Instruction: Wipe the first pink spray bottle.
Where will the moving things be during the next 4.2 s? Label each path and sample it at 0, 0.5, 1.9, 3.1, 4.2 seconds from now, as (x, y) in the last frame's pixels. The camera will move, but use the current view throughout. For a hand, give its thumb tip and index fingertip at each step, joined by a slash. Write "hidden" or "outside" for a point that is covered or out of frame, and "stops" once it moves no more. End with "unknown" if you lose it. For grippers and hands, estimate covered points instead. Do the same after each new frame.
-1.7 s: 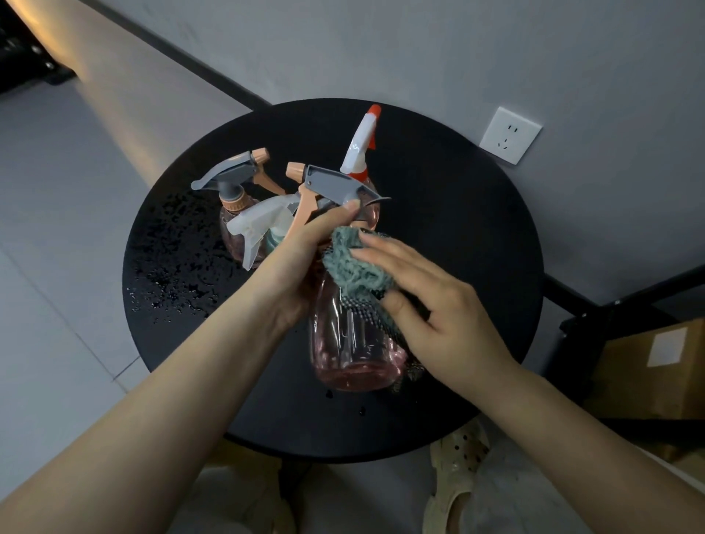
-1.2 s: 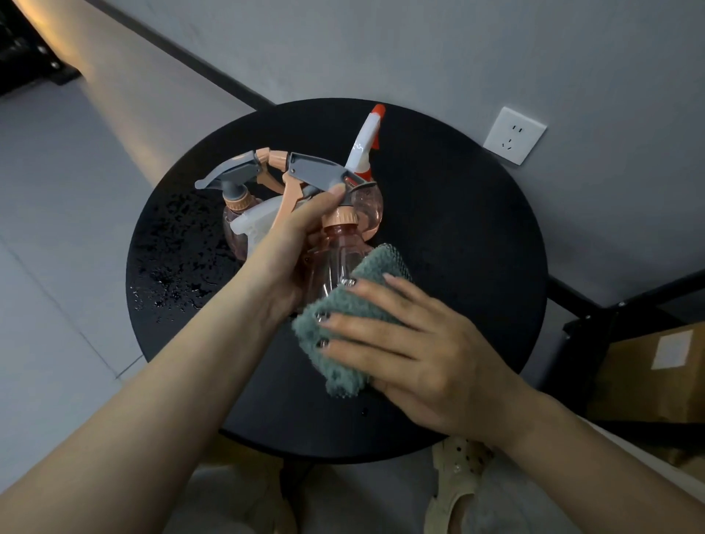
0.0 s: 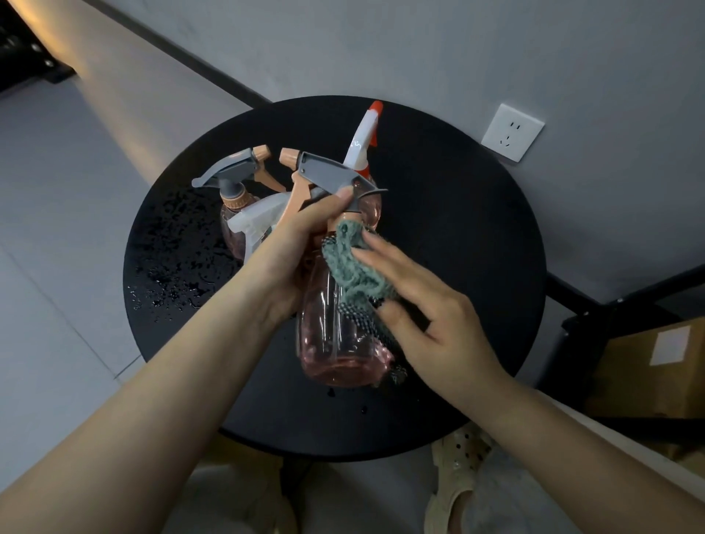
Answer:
pink spray bottle with gray and peach trigger: (344, 288) (336, 275) (343, 285) (363, 280) (464, 244)
gray-green cleaning cloth: (359, 275) (346, 303) (351, 307) (372, 304) (506, 256)
left hand: (352, 193)/(362, 200) (340, 180)/(357, 192) (356, 191)/(368, 200) (385, 190)/(387, 201) (510, 178)/(502, 192)
right hand: (374, 296)/(357, 238) (366, 327)/(340, 282) (364, 334)/(335, 299) (383, 330)/(358, 290) (506, 261)/(504, 215)

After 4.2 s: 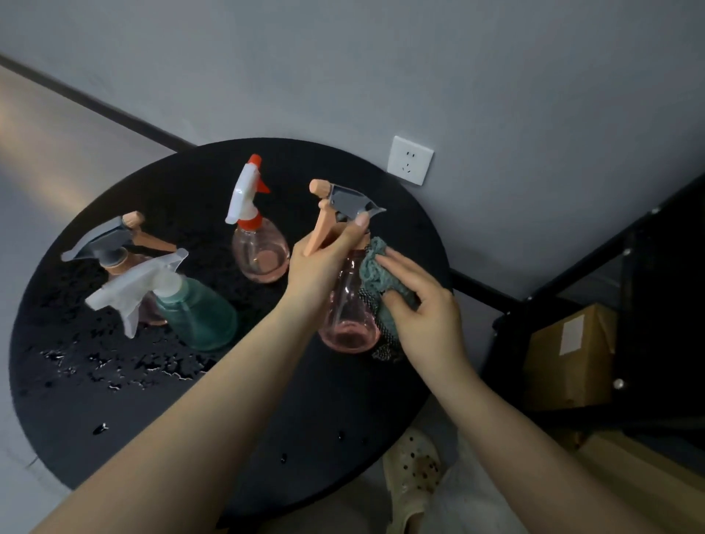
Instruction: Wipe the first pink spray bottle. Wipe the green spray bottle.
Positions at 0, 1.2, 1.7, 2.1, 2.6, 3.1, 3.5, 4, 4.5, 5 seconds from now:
pink spray bottle with gray and peach trigger: (349, 281) (411, 260) stops
green spray bottle with white trigger: (185, 305) (185, 305) (185, 305) (185, 305) (186, 315) (198, 330) (216, 348) (226, 345) (211, 333) (220, 339)
gray-green cleaning cloth: (383, 288) (436, 287) (349, 315) (248, 333) (230, 339) (232, 320) (175, 345) (186, 335) (195, 367) (195, 346)
left hand: (369, 220)/(370, 231) (433, 258)/(416, 238) (306, 289)/(298, 263) (103, 293)/(68, 297) (181, 285)/(169, 274) (154, 250)/(157, 266) (157, 260)/(167, 273) (160, 264)/(178, 282) (149, 259)/(161, 281) (147, 259)/(167, 279)
right hand: (386, 293)/(375, 252) (440, 276)/(437, 252) (355, 306)/(346, 277) (251, 322)/(237, 291) (232, 329)/(213, 302) (235, 315)/(204, 285) (195, 367)/(159, 340) (200, 349)/(165, 310) (202, 414)/(175, 401) (196, 365)/(174, 305)

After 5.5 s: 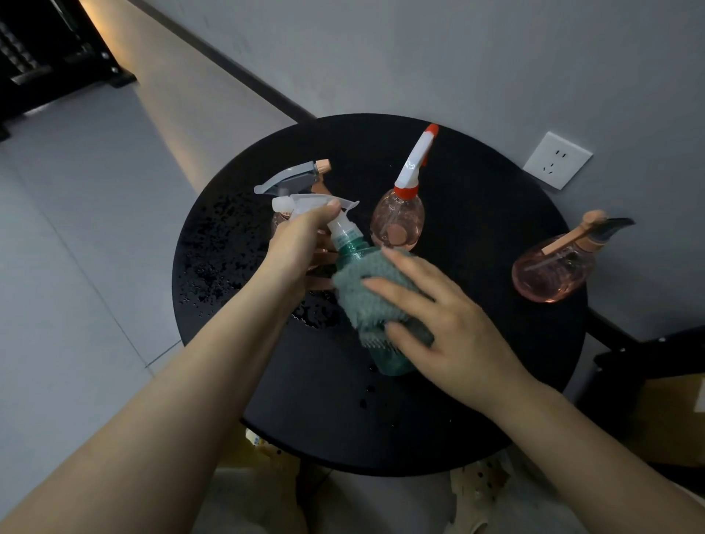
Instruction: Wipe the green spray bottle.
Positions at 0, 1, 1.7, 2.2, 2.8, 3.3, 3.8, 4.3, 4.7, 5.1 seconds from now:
green spray bottle with white trigger: (372, 292) (362, 289) (361, 286) (372, 291) (369, 278) (363, 271) (386, 289) (404, 265) (389, 249) (380, 261)
gray-green cleaning cloth: (377, 295) (371, 316) (371, 317) (403, 283) (402, 299) (394, 316) (447, 370) (452, 288) (431, 275) (394, 315)
left hand: (339, 204)/(346, 227) (334, 204)/(334, 227) (332, 198)/(331, 219) (342, 198)/(342, 220) (328, 191)/(334, 213) (326, 186)/(334, 209) (358, 177)/(364, 201) (361, 192)/(340, 218) (377, 187)/(385, 207) (374, 182)/(376, 205)
right hand: (382, 318)/(361, 274) (378, 364)/(352, 337) (377, 358)/(347, 318) (407, 291)/(404, 242) (412, 320)/(395, 276) (404, 361)/(379, 330) (431, 323)/(396, 292) (394, 326)/(425, 262) (398, 321)/(438, 233) (376, 422)/(362, 309)

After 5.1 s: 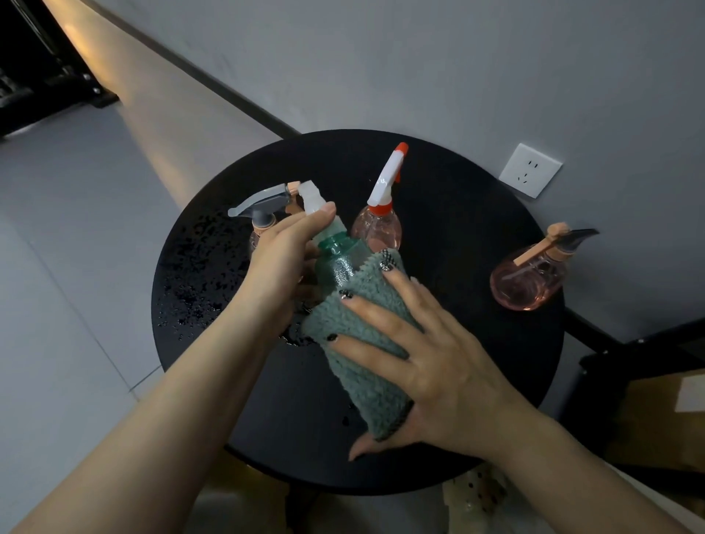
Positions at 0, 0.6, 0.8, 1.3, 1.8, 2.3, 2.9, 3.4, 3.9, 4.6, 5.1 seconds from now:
green spray bottle with white trigger: (350, 281) (352, 295) (351, 299) (357, 307) (363, 298) (354, 306) (353, 305) (361, 300) (348, 302) stops
gray-green cleaning cloth: (363, 336) (354, 330) (353, 328) (361, 329) (368, 324) (359, 322) (357, 335) (373, 322) (353, 327) (351, 333) (395, 321)
left hand: (340, 206)/(343, 227) (348, 214)/(353, 240) (353, 216)/(360, 246) (350, 219)/(366, 244) (340, 209)/(344, 253) (338, 220)/(341, 264) (337, 217)/(338, 261) (334, 220)/(337, 246) (331, 218)/(327, 251) (326, 216)/(319, 248) (320, 215)/(323, 242)
right hand: (346, 445)/(331, 331) (344, 372)/(324, 333) (341, 383)/(323, 360) (352, 344)/(344, 274) (360, 336)/(346, 285) (348, 378)/(337, 346) (355, 342)/(340, 298) (371, 324)/(359, 270) (341, 393)/(331, 363) (360, 360)/(340, 323) (407, 313)/(390, 279)

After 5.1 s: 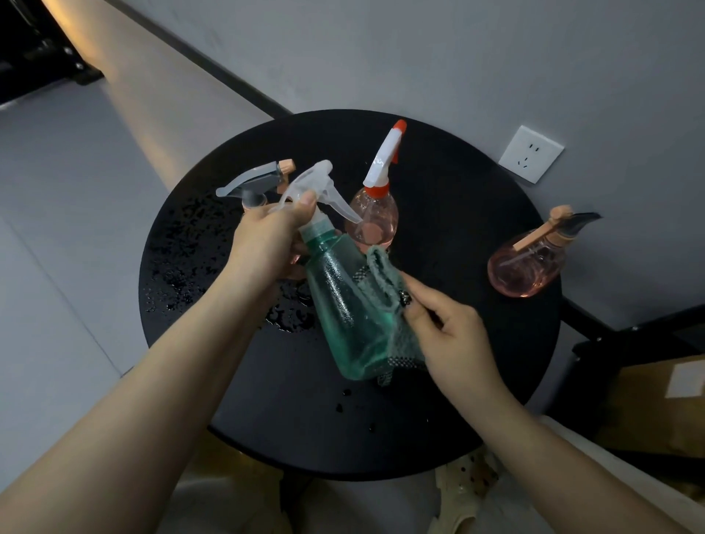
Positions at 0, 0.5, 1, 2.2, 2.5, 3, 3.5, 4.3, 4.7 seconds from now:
green spray bottle with white trigger: (342, 284) (334, 272) (336, 274) (357, 281) (350, 281) (363, 294) (360, 276) (453, 247) (466, 246)
gray-green cleaning cloth: (391, 306) (377, 316) (355, 313) (380, 296) (358, 309) (374, 318) (365, 330) (484, 256) (492, 247)
left hand: (313, 195)/(316, 223) (300, 182)/(304, 203) (310, 190)/(318, 205) (333, 194)/(341, 221) (334, 197)/(339, 221) (350, 204)/(357, 233) (338, 197)/(348, 219) (489, 187)/(478, 193) (507, 205)/(496, 199)
right hand: (403, 298)/(387, 263) (408, 320)/(380, 279) (364, 359)/(332, 343) (412, 303)/(384, 261) (358, 351)/(342, 318) (362, 329)/(370, 251) (381, 349)/(355, 319) (492, 268)/(487, 232) (497, 258)/(491, 228)

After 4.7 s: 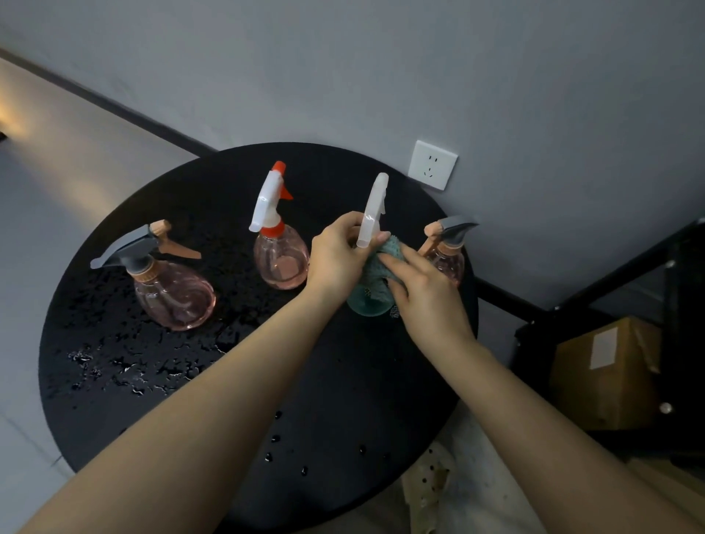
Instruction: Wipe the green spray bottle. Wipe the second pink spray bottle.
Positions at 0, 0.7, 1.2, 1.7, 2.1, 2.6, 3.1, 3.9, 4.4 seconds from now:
pink spray bottle with gray and peach trigger: (163, 284) (163, 284) (163, 287) (172, 303) (195, 338) (215, 393) (225, 399) (238, 416) (234, 418)
gray-green cleaning cloth: (384, 270) (348, 310) (223, 324) (247, 318) (246, 340) (190, 408) (209, 474) (209, 488) (205, 494)
left hand: (387, 228)/(379, 224) (281, 275)/(274, 261) (146, 267)/(123, 244) (149, 258)/(145, 241) (135, 262)/(146, 273) (179, 300)/(187, 322) (196, 315)/(205, 333) (225, 320)/(235, 345) (222, 318)/(233, 349)
right hand: (389, 279)/(381, 251) (359, 312)/(345, 279) (235, 324)/(217, 294) (253, 317)/(233, 285) (258, 320)/(215, 278) (182, 445)/(158, 390) (221, 514)/(201, 506) (209, 520)/(195, 502) (208, 521)/(195, 502)

